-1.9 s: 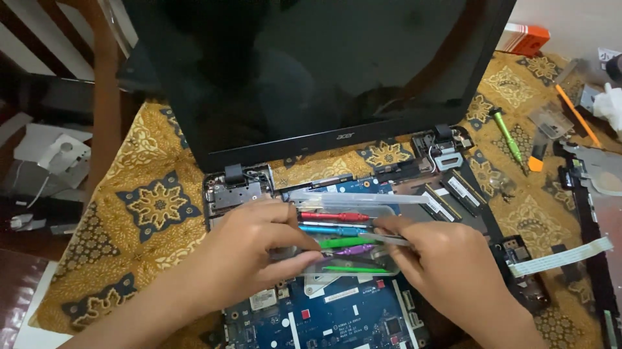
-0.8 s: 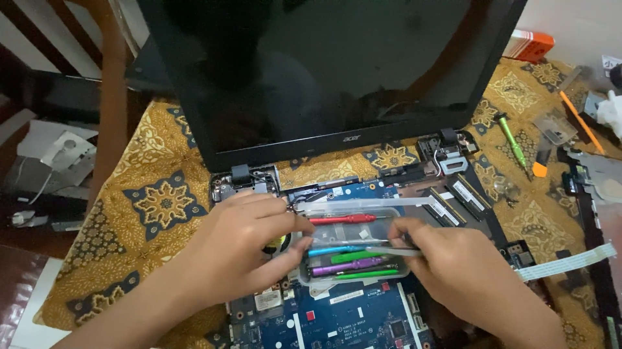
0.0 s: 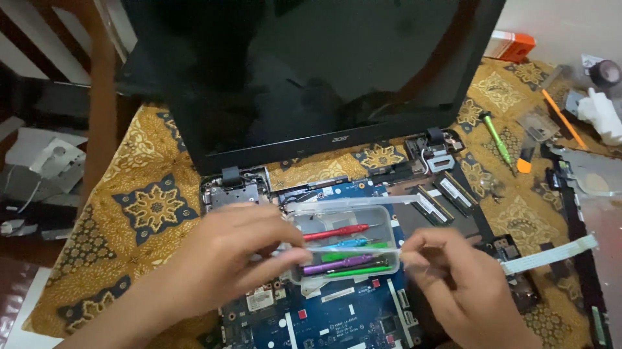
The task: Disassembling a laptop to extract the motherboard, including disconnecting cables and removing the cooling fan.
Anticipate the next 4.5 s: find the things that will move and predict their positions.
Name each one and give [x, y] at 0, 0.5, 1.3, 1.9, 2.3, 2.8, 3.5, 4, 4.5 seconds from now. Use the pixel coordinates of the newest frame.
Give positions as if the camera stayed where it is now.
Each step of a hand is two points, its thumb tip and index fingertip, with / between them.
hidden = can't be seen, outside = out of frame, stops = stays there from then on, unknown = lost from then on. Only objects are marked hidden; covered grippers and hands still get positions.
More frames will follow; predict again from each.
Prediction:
clear plastic screwdriver box: [344, 242] [343, 245] [542, 128] [509, 74] [494, 80] [491, 83] [491, 83] [491, 83] hidden
metal tweezers: [435, 264] [426, 202] outside outside [575, 16] [621, 25] [455, 237] [306, 272] [287, 280]
thin metal spudger: [345, 250] [305, 242] [278, 250] [270, 245] [276, 248] [257, 245] [231, 248] [233, 280] [241, 277]
left hand: [308, 263]/[307, 251] [268, 237]/[272, 227] [259, 226]/[258, 238] [251, 220]/[258, 226] [267, 226]/[271, 230] [252, 210]/[257, 221] [206, 252]/[239, 252] [214, 290]/[221, 276] [230, 282]/[227, 279]
right hand: [413, 257]/[403, 249] [401, 202]/[396, 190] outside [579, 19]/[578, 29] [546, 32]/[548, 36] [591, 31]/[596, 52] [423, 243]/[422, 235] [300, 282]/[301, 270] [297, 288]/[296, 278]

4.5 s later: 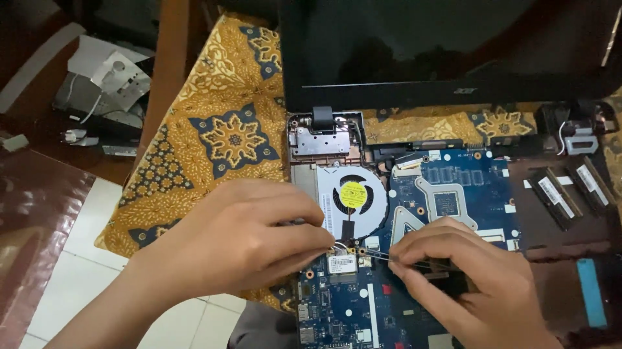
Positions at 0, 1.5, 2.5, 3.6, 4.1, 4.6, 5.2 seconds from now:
metal tweezers: [384, 257] [373, 246] stops
thin metal spudger: [336, 245] [343, 244] [345, 244] [349, 243] [350, 242] [349, 245] [355, 249]
left hand: [329, 249]/[325, 245] [312, 247]/[326, 239] [329, 250]/[331, 238] [334, 255]/[339, 239] [334, 256]/[341, 239] [340, 256]/[339, 239] [343, 255]/[347, 246]
right hand: [395, 269]/[396, 257] [392, 256]/[389, 243] [394, 252]/[385, 242] [392, 250]/[385, 246] stops

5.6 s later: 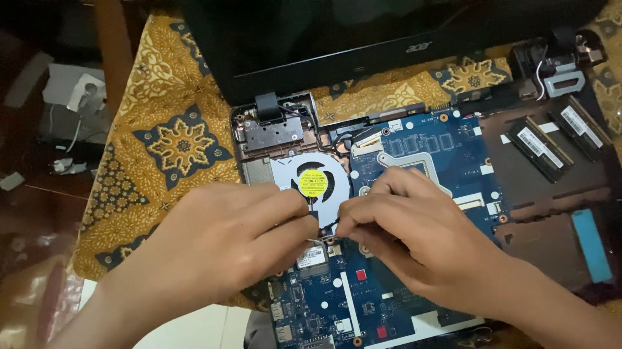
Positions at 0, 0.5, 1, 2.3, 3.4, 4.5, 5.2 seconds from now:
metal tweezers: [330, 237] [339, 235] [347, 230] [328, 237] [313, 233] [309, 233] [332, 242]
thin metal spudger: [313, 240] [311, 239] [298, 233] [262, 260] [275, 249] [279, 248] [282, 243]
left hand: [313, 238]/[308, 229] [306, 236]/[310, 227] [295, 240]/[298, 224] [251, 269]/[248, 256] [263, 259]/[266, 252] [270, 258]/[272, 254] [271, 256]/[275, 247]
right hand: [351, 235]/[340, 227] [353, 238]/[337, 222] [363, 238]/[351, 218] [352, 257]/[337, 228] [326, 243]/[315, 226] [312, 237]/[313, 225] [354, 262]/[342, 232]

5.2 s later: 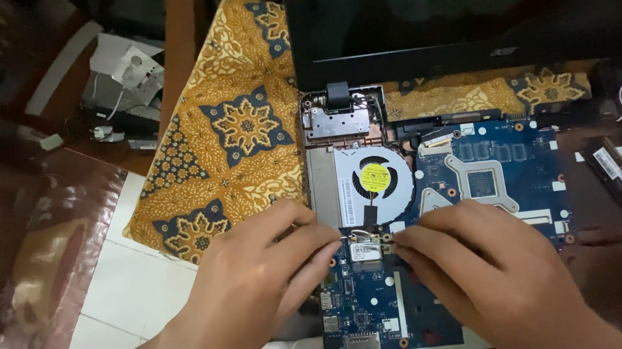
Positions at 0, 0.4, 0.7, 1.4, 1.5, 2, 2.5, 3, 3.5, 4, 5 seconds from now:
thin metal spudger: [345, 238] [346, 239] [358, 235] [364, 235] [365, 234] [365, 233] [366, 233] [367, 235] hidden hidden hidden
left hand: [334, 248]/[337, 241] [333, 249]/[335, 239] [331, 250]/[343, 241] [335, 240]/[346, 229] [331, 237]/[347, 227] [331, 241]/[350, 227] [329, 239]/[344, 234] stops
right hand: [408, 265]/[401, 234] [393, 269]/[393, 240] [389, 265]/[394, 241] [389, 265]/[393, 243] [389, 265]/[392, 241] [388, 261]/[391, 242] [392, 266]/[390, 243] [389, 263]/[391, 243] [390, 258]/[390, 239] stops

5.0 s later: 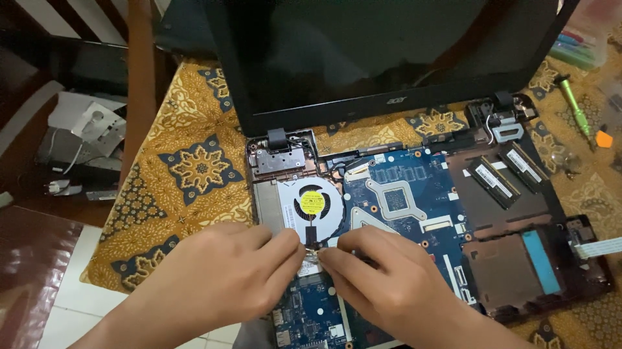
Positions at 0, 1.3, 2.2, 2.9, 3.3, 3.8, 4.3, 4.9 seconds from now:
metal tweezers: [315, 255] [316, 256] [353, 247] [344, 246] [438, 216] [556, 150] [462, 173] [508, 160]
thin metal spudger: hidden hidden [269, 249] [296, 240] [284, 233] [384, 134] [412, 136] [441, 165]
left hand: [281, 263]/[287, 258] [289, 250]/[289, 249] [279, 266]/[279, 247] [302, 249]/[295, 234] [296, 243]/[292, 229] [385, 143]/[388, 143] [405, 145]/[411, 134] [393, 150]/[392, 153]
right hand: [327, 269]/[325, 254] [331, 269]/[325, 253] [337, 260]/[331, 234] [333, 256]/[323, 234] [416, 225]/[407, 200] [559, 153]/[510, 151] [445, 182]/[403, 171] [452, 195]/[500, 200]

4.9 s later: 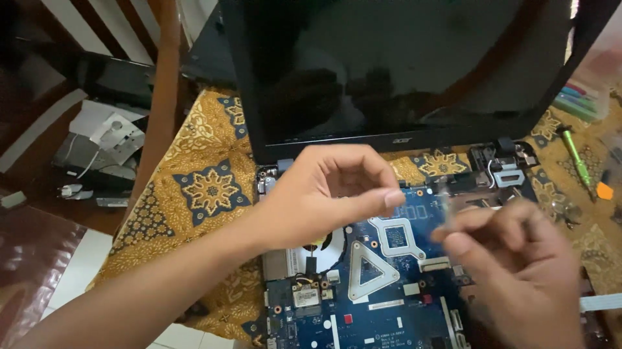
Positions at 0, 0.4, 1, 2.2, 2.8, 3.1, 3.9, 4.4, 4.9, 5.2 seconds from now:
metal tweezers: [510, 211] [531, 233] [475, 224] [422, 259] [408, 269] [394, 271] [414, 260] [412, 260] [410, 252] [409, 253]
thin metal spudger: [445, 208] [453, 238] [407, 246] [363, 264] [358, 273] [351, 273] [349, 268] [353, 266] [342, 260] [343, 258]
left hand: [400, 198]/[399, 199] [318, 209]/[318, 212] [303, 224]/[302, 225] [311, 236]/[300, 232] [305, 233]/[289, 234] [302, 230]/[289, 233] [322, 287]/[320, 280] [331, 286]/[310, 271] [324, 277]/[333, 277] [332, 289]/[322, 269]
right hand: [454, 239]/[501, 249] [433, 252]/[486, 258] [395, 257]/[445, 251] [352, 275]/[385, 278] [347, 282]/[387, 281] [345, 281]/[379, 284] [343, 278]/[396, 289] [355, 281]/[399, 287] [350, 280]/[396, 283] [339, 278]/[391, 284]

